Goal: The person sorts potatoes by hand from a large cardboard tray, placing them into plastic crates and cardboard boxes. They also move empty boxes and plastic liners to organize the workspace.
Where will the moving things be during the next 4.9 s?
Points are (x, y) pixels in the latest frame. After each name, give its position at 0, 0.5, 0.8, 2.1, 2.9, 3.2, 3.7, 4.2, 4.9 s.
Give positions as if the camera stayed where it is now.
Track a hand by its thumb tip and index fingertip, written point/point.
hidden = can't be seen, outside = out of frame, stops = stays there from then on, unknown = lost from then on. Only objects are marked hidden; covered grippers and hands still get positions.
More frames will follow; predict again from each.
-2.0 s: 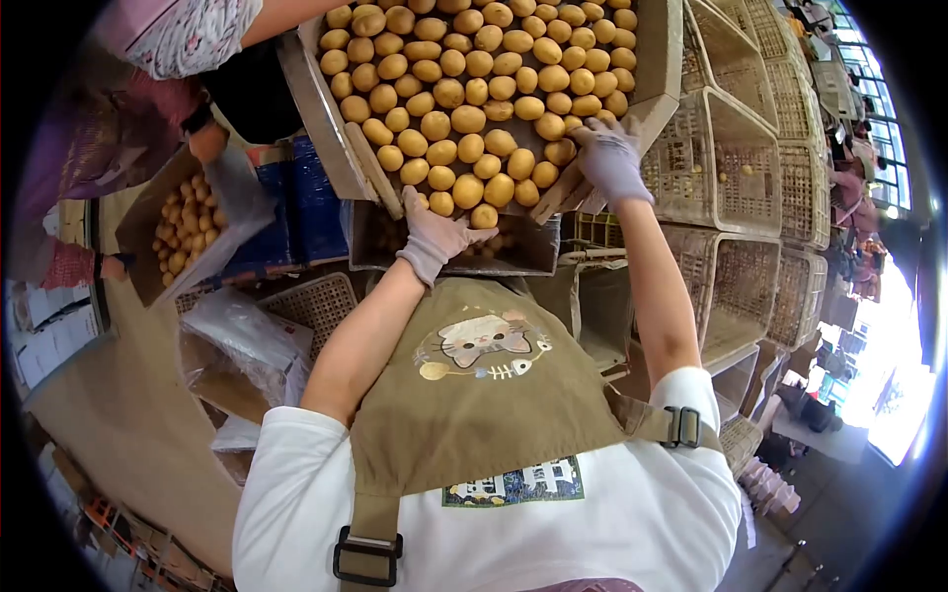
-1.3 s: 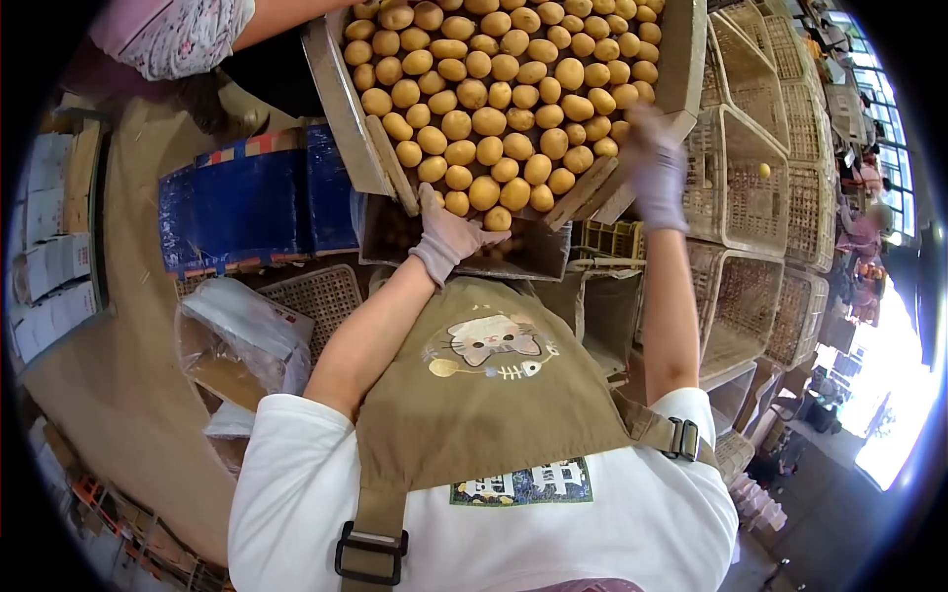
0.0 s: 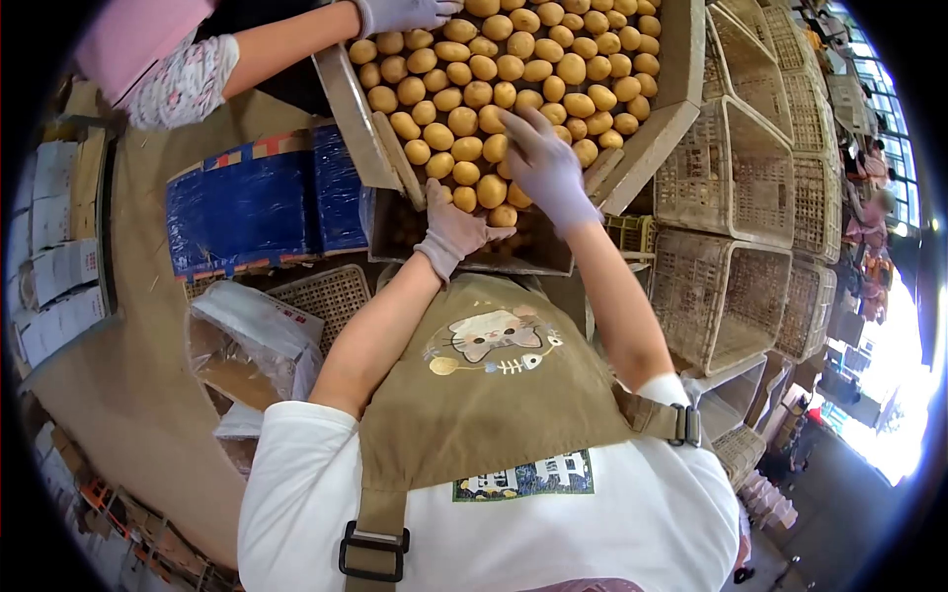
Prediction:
oval yellow potato: hidden (538, 151) (617, 299) hidden hidden hidden hidden hidden hidden
yellow potato: hidden hidden (556, 141) (636, 224) hidden hidden hidden hidden hidden
large oval yellow potato: hidden hidden hidden hidden (548, 144) (549, 151) (565, 164) (557, 188) (518, 209)
left hand: (431, 173)/(484, 169) (429, 173)/(477, 173) (432, 172)/(480, 173) (428, 174)/(474, 173) (426, 176)/(475, 172) (429, 174)/(480, 168) (427, 172)/(478, 167) (429, 172)/(480, 167) (439, 175)/(466, 178)
right hand: (514, 145)/(506, 113) (537, 174)/(549, 155) (633, 301)/(640, 284) (620, 218)/(639, 199) (562, 160)/(561, 130) (545, 165)/(556, 135) (567, 175)/(570, 142) (598, 165)/(556, 161) (526, 186)/(532, 159)

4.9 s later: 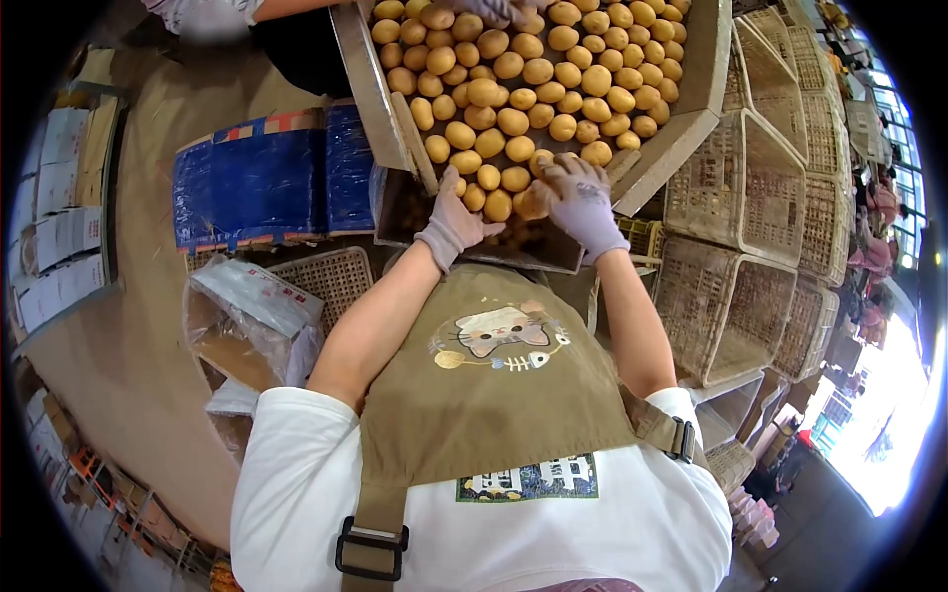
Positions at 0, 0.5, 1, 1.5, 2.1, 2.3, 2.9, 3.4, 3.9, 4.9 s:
left hand: (454, 162)/(481, 167) (446, 162)/(473, 171) (442, 159)/(463, 171) (452, 163)/(461, 171) (465, 169)/(474, 168) (441, 159)/(472, 166) (440, 156)/(482, 160) (458, 163)/(481, 169) (452, 159)/(479, 167) (469, 181)/(469, 178)
right hand: (541, 180)/(549, 153) (517, 189)/(514, 162) (519, 202)/(521, 170) (552, 161)/(557, 140) (504, 161)/(502, 130) (517, 161)/(516, 133) (518, 210)/(517, 172) (539, 170)/(541, 149) (525, 192)/(527, 152) (540, 161)/(538, 138)

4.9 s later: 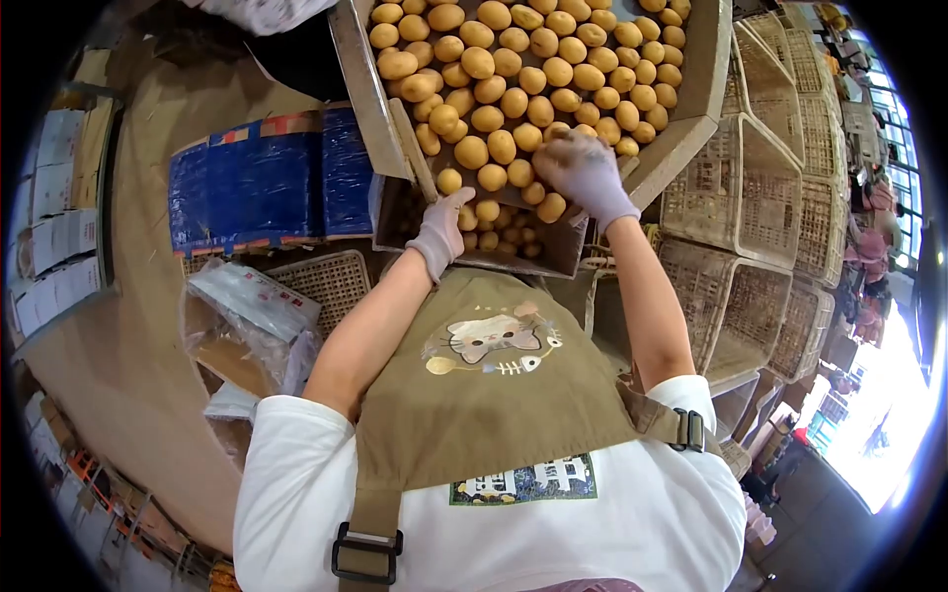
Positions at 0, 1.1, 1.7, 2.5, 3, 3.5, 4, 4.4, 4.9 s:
yellow potato: hidden hidden hidden hidden (579, 127) (599, 98) hidden hidden hidden
left hand: (467, 187)/(466, 183) (456, 174)/(472, 175) (441, 163)/(490, 166) (443, 162)/(494, 169) (443, 169)/(471, 176) (435, 166)/(477, 172) (442, 164)/(487, 169) (438, 171)/(472, 174) (448, 166)/(492, 169)
right hand: (538, 168)/(536, 144) (513, 161)/(521, 130) (541, 77)/(557, 54) (617, 244)/(629, 229) (522, 195)/(521, 165) (598, 109)/(605, 85) (632, 203)/(655, 179) (590, 149)/(611, 115) (611, 151)/(626, 126)

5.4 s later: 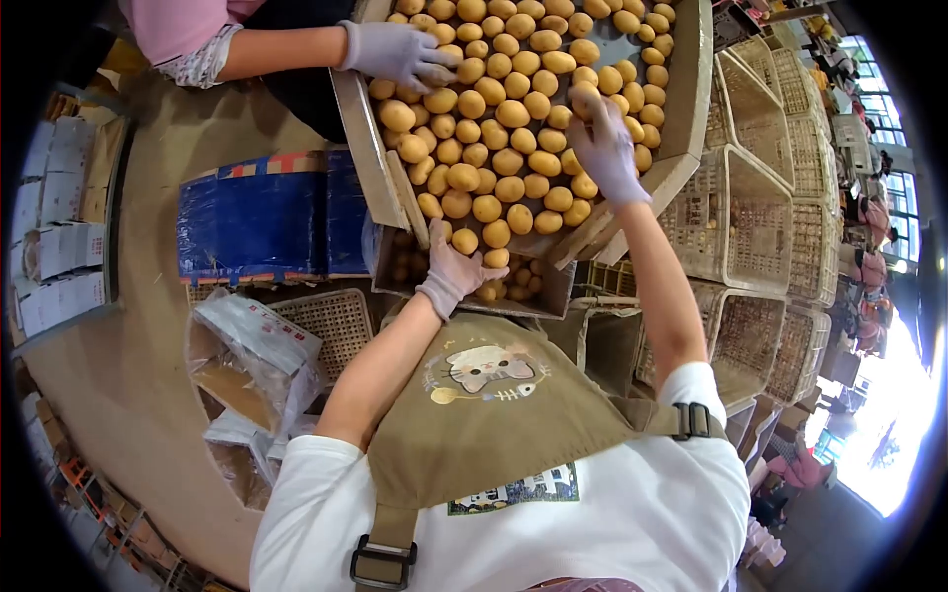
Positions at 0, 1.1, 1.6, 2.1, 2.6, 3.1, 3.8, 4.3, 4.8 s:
round yellow potato: hidden hidden hidden (564, 171) (671, 299) hidden hidden hidden hidden
left hand: (434, 214)/(476, 216) (433, 212)/(473, 219) (433, 211)/(479, 218) (438, 207)/(492, 208) (501, 236)/(493, 205) (454, 205)/(497, 211) (440, 213)/(476, 216) (451, 228)/(470, 227) (431, 215)/(469, 217)
right hand: (575, 118)/(576, 91) (482, 227)/(483, 199) (512, 277)/(500, 230) (544, 198)/(564, 177) (689, 308)/(682, 281) (640, 272)/(654, 253) (536, 207)/(545, 178) (493, 223)/(494, 198) (502, 241)/(498, 203)

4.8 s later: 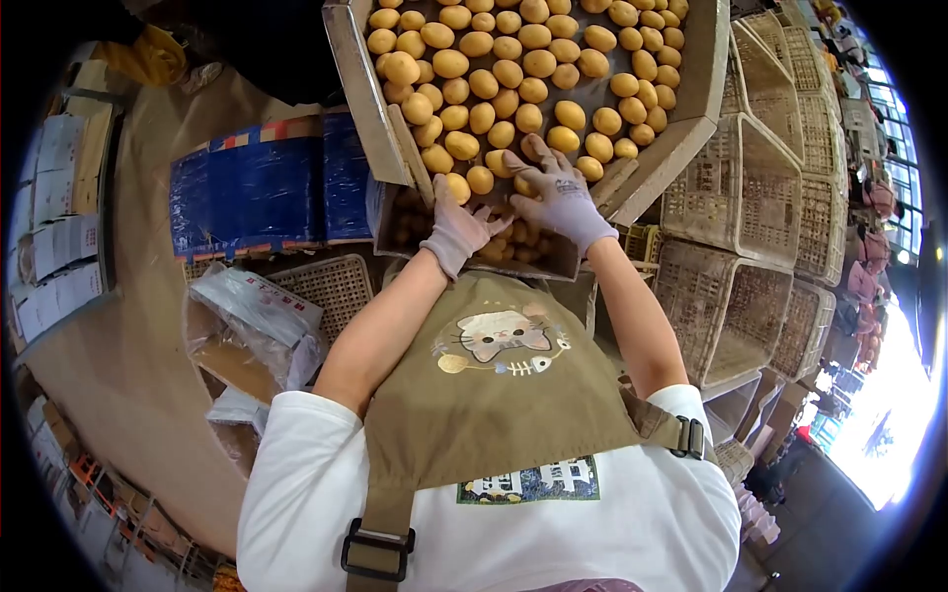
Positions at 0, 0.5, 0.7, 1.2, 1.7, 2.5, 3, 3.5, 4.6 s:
large yellow potato: hidden hidden hidden hidden hidden (561, 164) (721, 329) hidden hidden
left hand: (436, 172)/(477, 175) (447, 168)/(479, 168) (446, 168)/(479, 164) (461, 164)/(493, 170) (429, 167)/(479, 171) (436, 167)/(488, 165) (442, 166)/(484, 165) (488, 189)/(490, 165) (459, 174)/(488, 171)
right hand: (514, 199)/(509, 159) (485, 49)/(473, 24) (487, 61)/(479, 25) (576, 193)/(579, 162) (500, 213)/(496, 161) (574, 175)/(566, 144) (730, 333)/(722, 321) (634, 233)/(654, 204) (516, 191)/(516, 154)

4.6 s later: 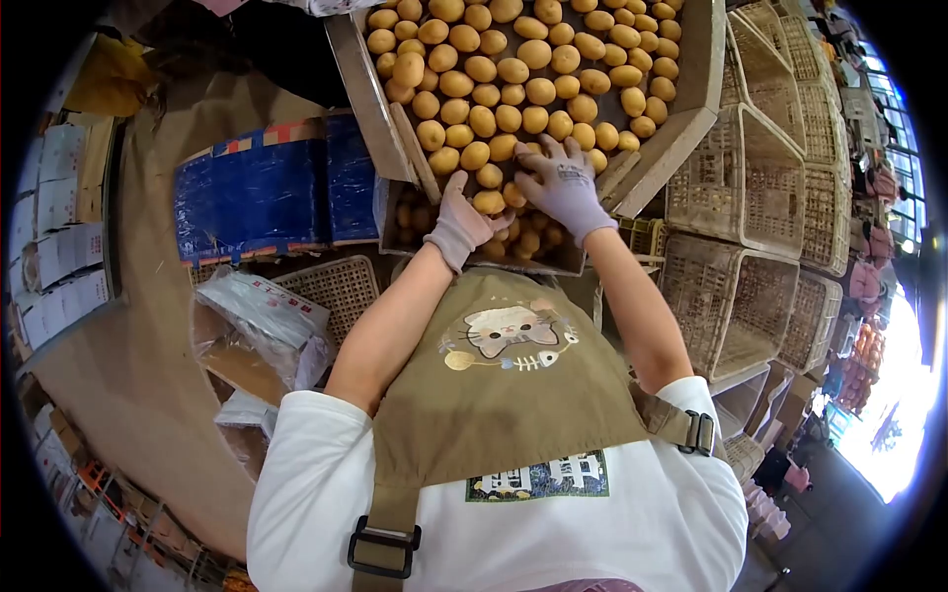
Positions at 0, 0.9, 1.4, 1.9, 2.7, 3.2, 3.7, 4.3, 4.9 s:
round yellow potato: hidden hidden hidden hidden hidden (584, 55) (585, 62) (670, 188) hidden
left hand: (462, 171)/(491, 167) (436, 161)/(486, 165) (436, 159)/(492, 165) (443, 159)/(494, 163) (444, 165)/(485, 169) (469, 175)/(491, 178) (447, 156)/(498, 167) (441, 154)/(505, 156) (450, 153)/(502, 168)
right hand: (519, 185)/(518, 149) (522, 182)/(524, 163) (543, 147)/(553, 117) (561, 187)/(572, 148) (539, 189)/(540, 151) (532, 193)/(536, 145) (586, 67)/(596, 51) (696, 198)/(674, 170) (578, 191)/(593, 153)

